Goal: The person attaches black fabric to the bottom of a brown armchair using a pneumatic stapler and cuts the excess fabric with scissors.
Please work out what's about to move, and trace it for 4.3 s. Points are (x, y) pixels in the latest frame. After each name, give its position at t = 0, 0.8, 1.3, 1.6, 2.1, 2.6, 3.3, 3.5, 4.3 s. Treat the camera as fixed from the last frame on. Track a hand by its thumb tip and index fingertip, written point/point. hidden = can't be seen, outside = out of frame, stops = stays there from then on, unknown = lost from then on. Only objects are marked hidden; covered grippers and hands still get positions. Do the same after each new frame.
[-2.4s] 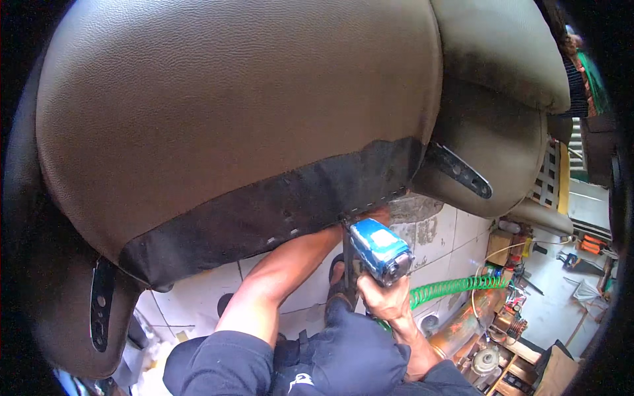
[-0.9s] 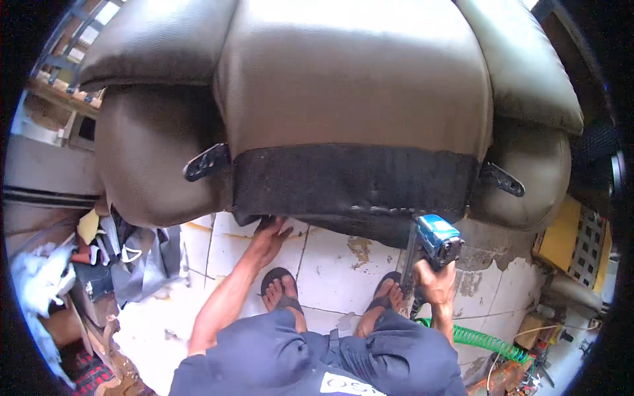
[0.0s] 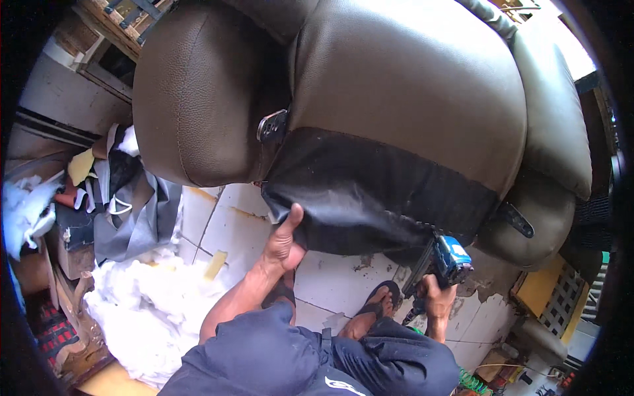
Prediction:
blue pneumatic stapler: (443, 265) (424, 252) (303, 219) (298, 221) (296, 220) (321, 226) (331, 230) (342, 233) (359, 239)
black fabric piece: (337, 230) (347, 221) (313, 215) (317, 225) (320, 220) (328, 217) (326, 220) (331, 220) (336, 222)
green coiled air hose: (468, 380) (445, 332) (328, 340) (316, 333) (307, 329) (316, 332) (324, 331) (326, 335) (334, 333)
left hand: (297, 212)/(309, 197) (321, 214)/(313, 196) (328, 226)/(325, 206) (325, 231)/(321, 212) (326, 222)/(323, 205) (332, 216)/(326, 197) (325, 215)/(322, 202) (324, 213)/(321, 200) (320, 213)/(315, 201)
right hand: (428, 278)/(432, 270) (424, 272)/(424, 255) (305, 253)/(306, 252) (291, 253)/(295, 253) (302, 253)/(305, 243) (321, 254)/(323, 254) (330, 255)/(329, 262) (337, 256)/(335, 263) (353, 261)/(352, 261)

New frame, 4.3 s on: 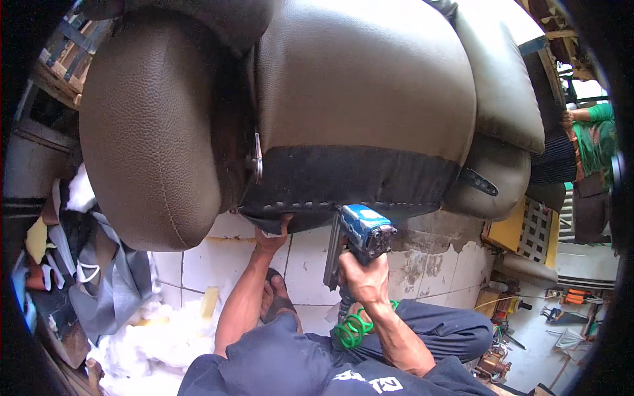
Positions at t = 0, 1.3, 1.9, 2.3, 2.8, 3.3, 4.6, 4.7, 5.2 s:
blue pneumatic stapler: (360, 238) (414, 269) (423, 284) stops
orange-handled scissors: hidden hidden hidden hidden hidden hidden (568, 190) (566, 192) (495, 224)
black fabric piece: (309, 220) (356, 213) (387, 210) (385, 216) (391, 232) (422, 194) (355, 221) (357, 221) (363, 217)
green coiled air hose: (357, 327) (478, 303) (529, 319) stops
left hand: (292, 216)/(284, 206) (302, 246)/(298, 241) (348, 201)/(372, 179) (331, 222)/(360, 194) (409, 224)/(418, 194) (462, 168)/(469, 165) (377, 269)/(386, 264) (387, 260)/(394, 256) (403, 243)/(400, 236)
right hand: (348, 256)/(346, 256) (407, 282)/(416, 273) (409, 222)/(412, 206) (410, 218)/(413, 210) (444, 212)/(433, 209) (554, 181)/(555, 175) (562, 206)/(564, 190) (557, 203)/(560, 191) (496, 222)/(496, 214)

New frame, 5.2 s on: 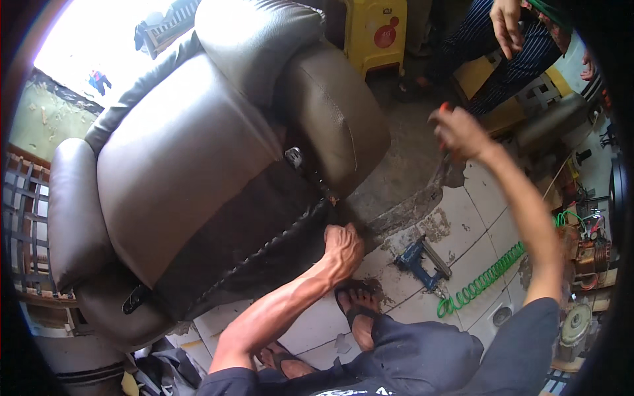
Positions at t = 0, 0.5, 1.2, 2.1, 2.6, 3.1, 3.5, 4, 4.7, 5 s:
orange-handled scissors: (444, 134) (384, 220) (387, 226) (376, 187) (368, 190) (365, 194) (363, 195) (373, 193) (369, 194) (365, 199)
black fabric piece: (272, 267) (259, 289) (241, 244) (271, 274) (269, 278) (265, 280) (266, 280) (272, 272) stops
left hand: (352, 249)/(346, 244) (305, 250)/(300, 230) (291, 202)/(291, 197) (336, 244)/(335, 238) (340, 248)/(338, 238) (342, 250)/(338, 239) (343, 250)/(340, 240) (340, 252)/(338, 245) (337, 252)/(334, 250) (339, 253)/(336, 245)
right hand: (441, 131)/(434, 122) (390, 233)/(380, 217) (397, 232)/(391, 215) (381, 195)/(383, 194) (375, 187)/(378, 186) (376, 188)/(377, 187) (373, 189)/(380, 187) (376, 190)/(388, 187) (376, 198)/(386, 197) (373, 190)/(383, 192)

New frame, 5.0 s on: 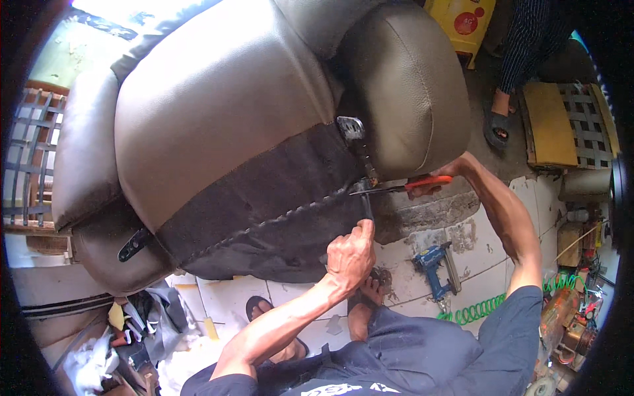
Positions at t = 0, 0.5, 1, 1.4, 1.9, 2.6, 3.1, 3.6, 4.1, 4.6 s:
orange-handled scissors: (404, 186) (400, 193) (390, 203) (372, 213) (317, 232) (254, 252) (256, 254) (237, 256) (224, 256) (216, 269)
black fabric piece: (282, 243) (281, 242) (284, 244) (279, 247) (290, 266) (269, 300) (267, 291) (232, 299) (228, 305) (239, 305)
left hand: (363, 238)/(363, 229) (359, 249)/(359, 233) (361, 256)/(359, 238) (360, 270)/(355, 249) (358, 313)/(359, 296) (363, 336)/(362, 324) (219, 266)/(204, 260) (209, 279)/(222, 275) (202, 279)/(220, 276) (213, 292)/(228, 295)
right hand: (416, 180)/(424, 185) (412, 205)/(414, 197) (394, 218)/(400, 206) (378, 226)/(391, 214) (321, 246)/(344, 224) (249, 268)/(276, 246) (249, 271)/(275, 249) (231, 271)/(262, 255) (216, 275)/(241, 256) (220, 284)/(246, 268)

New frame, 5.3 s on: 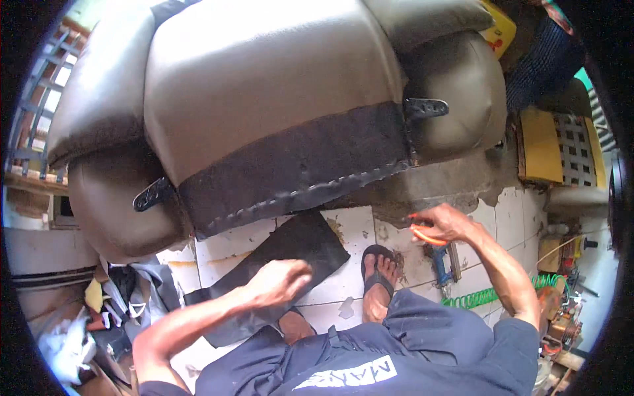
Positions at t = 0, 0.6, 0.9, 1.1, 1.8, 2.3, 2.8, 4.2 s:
blue pneumatic stapler: (443, 261) (443, 261) (443, 261) (443, 261) (443, 261) (443, 261) (443, 261) (440, 245)
orange-handled scissors: (418, 228) (418, 195) (437, 196) (428, 183) (423, 187) (425, 200) (422, 205) (472, 221)
green coiled air hose: (495, 295) (495, 295) (495, 295) (495, 295) (495, 295) (495, 295) (495, 295) (507, 285)
left hand: (309, 274)/(308, 265) (342, 194)/(346, 183) (379, 218)/(373, 210) (377, 184)/(378, 190) (365, 187)/(367, 192) (363, 189)/(357, 182) (365, 241)/(365, 231) (339, 188)/(374, 180)
right hand: (414, 240)/(414, 223) (414, 218)/(417, 196) (436, 209)/(434, 207) (428, 196)/(432, 198) (418, 202)/(415, 202) (416, 220)/(420, 203) (418, 223)/(424, 204) (432, 263)/(444, 249)

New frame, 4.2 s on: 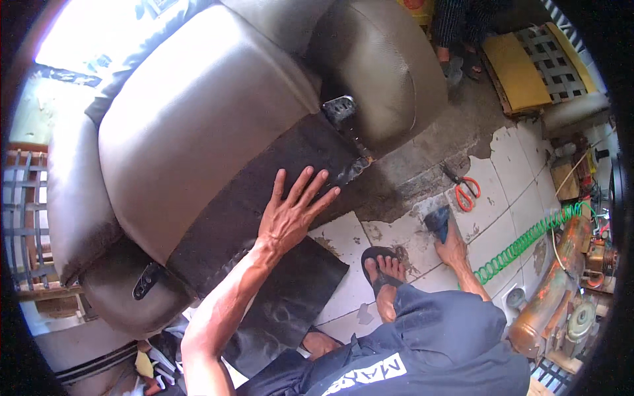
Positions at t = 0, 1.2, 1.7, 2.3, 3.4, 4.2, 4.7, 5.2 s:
blue pneumatic stapler: (438, 223) (368, 215) (356, 222) (350, 227) (331, 237) (319, 249) (309, 262) (307, 258)
green coiled air hose: (523, 242) (500, 216) (498, 227) (496, 227) (486, 243) (473, 250) (467, 256) (459, 257)
left hand: (306, 210)/(336, 191) (301, 213)/(334, 194) (303, 212)/(329, 196) (289, 223)/(318, 206) (284, 237)/(305, 217) (274, 238)/(293, 228) (255, 245)/(281, 235) (255, 254)/(254, 230)
right hand: (439, 241)/(448, 221) (363, 237)/(364, 209) (355, 243)/(356, 214) (349, 247)/(352, 220) (332, 256)/(331, 232) (321, 264)/(321, 239) (307, 280)/(312, 249) (306, 278)/(309, 248)

